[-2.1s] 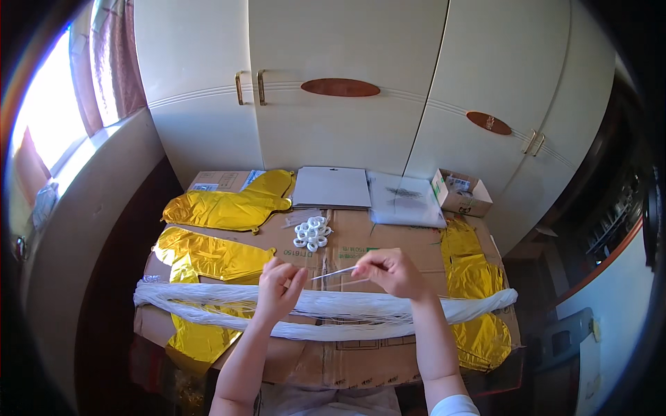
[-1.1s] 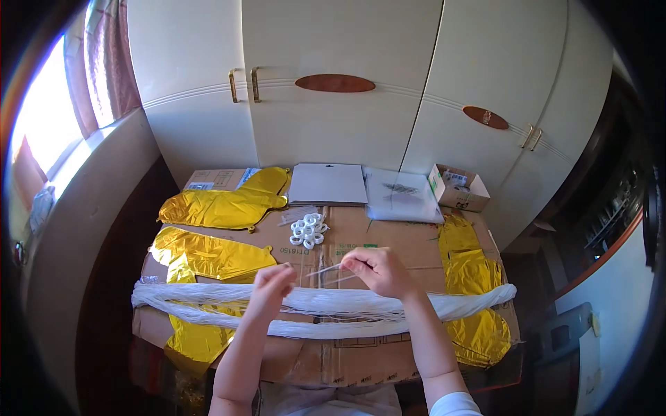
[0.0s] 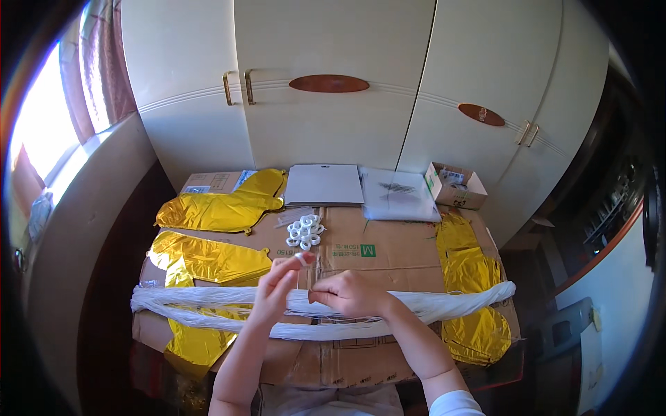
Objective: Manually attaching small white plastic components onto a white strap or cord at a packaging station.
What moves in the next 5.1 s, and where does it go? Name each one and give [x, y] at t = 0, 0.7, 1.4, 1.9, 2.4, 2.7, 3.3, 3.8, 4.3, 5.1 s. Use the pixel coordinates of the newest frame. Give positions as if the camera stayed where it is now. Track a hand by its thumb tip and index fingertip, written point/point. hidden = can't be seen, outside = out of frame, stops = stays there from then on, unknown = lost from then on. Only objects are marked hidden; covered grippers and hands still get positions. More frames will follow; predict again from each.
white cord strand wound into a small coil: [303, 259] [305, 265] [303, 264] [312, 278] [310, 274] [305, 276] [308, 265] [310, 281] [309, 286] [307, 221]
left hand: [298, 274]/[306, 269] [300, 271]/[309, 268] [296, 269]/[308, 267] [303, 287]/[311, 281] [308, 284]/[313, 277] [304, 284]/[312, 280] [304, 279]/[312, 264] [311, 291]/[316, 284] [310, 289]/[303, 281] [287, 259]/[279, 258]
right hand: [316, 295]/[313, 295] [314, 297]/[314, 296] [313, 294]/[314, 293] [320, 273]/[320, 269] [318, 276]/[321, 273] [315, 273]/[315, 270] [312, 277]/[314, 273] [323, 281]/[311, 273] [316, 287]/[311, 281] [309, 223]/[309, 222]

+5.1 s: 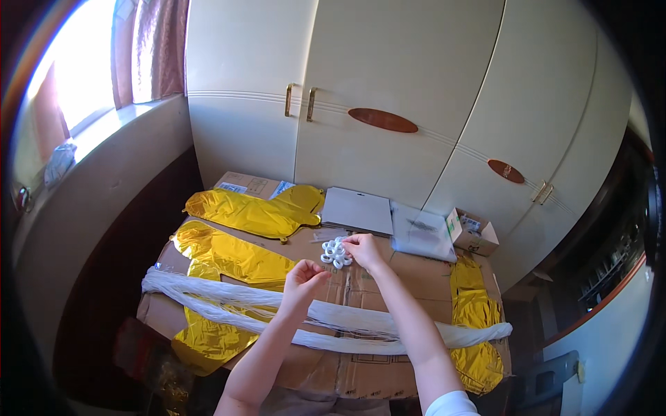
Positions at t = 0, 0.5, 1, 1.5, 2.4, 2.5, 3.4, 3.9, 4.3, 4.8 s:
white cord strand wound into a small coil: hidden hidden hidden hidden hidden hidden hidden hidden [394, 315] [414, 269]
left hand: [327, 272]/[319, 270] [328, 274]/[322, 271] [329, 274]/[323, 271] [329, 273]/[322, 271] [349, 302]/[345, 293] [351, 306]/[347, 294] [334, 384]/[335, 374] [348, 375]/[349, 366] [382, 327]/[379, 325] [421, 254]/[419, 265]
right hand: [342, 243]/[341, 243] [342, 245]/[342, 242] [341, 246]/[339, 242] [344, 259]/[342, 255] [380, 338]/[374, 297] [398, 351]/[392, 302] [389, 323]/[391, 323] [384, 326]/[386, 323] [400, 321]/[397, 312] [396, 272]/[386, 259]

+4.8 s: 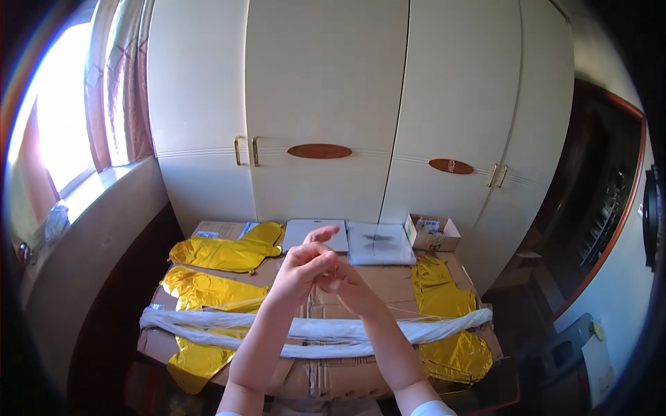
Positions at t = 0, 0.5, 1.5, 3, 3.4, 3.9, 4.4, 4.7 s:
white cord strand wound into a small coil: [333, 270] [319, 259] [320, 273] [323, 274] [324, 278] [318, 268] [324, 263] [320, 253]
left hand: [331, 256]/[334, 266] [289, 242]/[291, 237] [311, 268]/[311, 267] [315, 270]/[320, 266] [317, 273]/[319, 277] [308, 270]/[319, 269] [318, 268]/[324, 267] [312, 258]/[322, 259]
right hand: [320, 276]/[312, 266] [331, 270]/[329, 277] [328, 278]/[328, 280] [328, 288]/[328, 289] [333, 279]/[334, 281] [327, 280]/[330, 279] stops

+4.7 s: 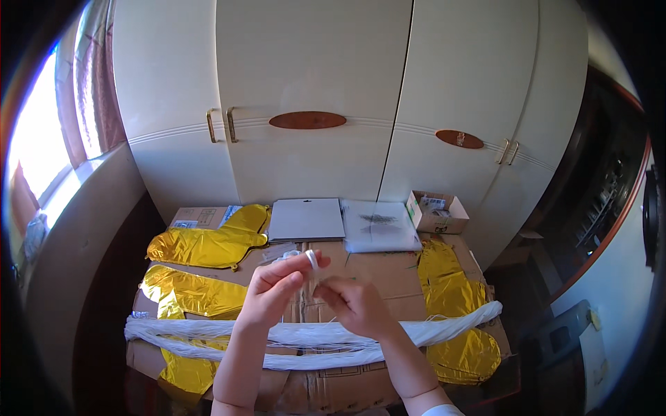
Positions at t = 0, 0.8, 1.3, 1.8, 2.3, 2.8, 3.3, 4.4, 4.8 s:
white cord strand wound into a small coil: [312, 259] [311, 276] [317, 299] [324, 266] [328, 279] [331, 282] [324, 279] [316, 275] [307, 271]
left hand: [301, 268]/[315, 268] [299, 278]/[306, 276] [308, 302]/[317, 304] [316, 278]/[323, 269] [322, 292]/[328, 282] [326, 288]/[330, 286] [321, 283]/[326, 285] [313, 278]/[314, 279] [282, 255]/[281, 252]
right hand: [322, 293]/[324, 290] [318, 296]/[318, 293] [329, 287]/[326, 277] [326, 282]/[329, 279] [329, 290]/[334, 284] [333, 278]/[332, 274] [329, 274]/[325, 268] [323, 279]/[318, 271] [316, 266]/[312, 263]

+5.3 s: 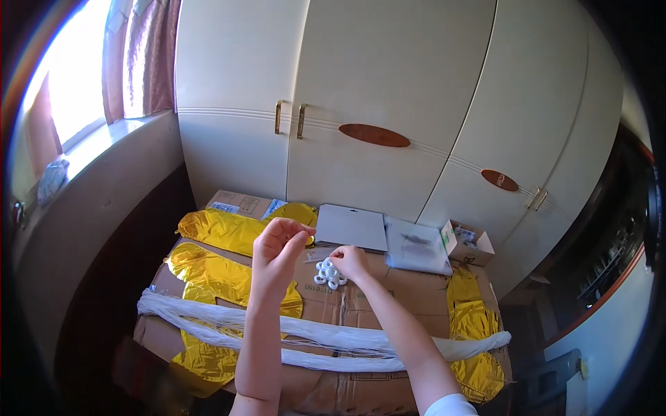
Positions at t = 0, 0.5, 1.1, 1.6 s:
long bundle of white cords: [322, 338] [322, 338] [322, 338] [353, 328]
left hand: [303, 233]/[305, 230] [305, 234]/[306, 232] [321, 371]/[338, 315] [291, 338]/[304, 314]
right hand: [331, 259]/[332, 256] [335, 260]/[335, 255] [437, 362]/[425, 331] [447, 356]/[453, 347]

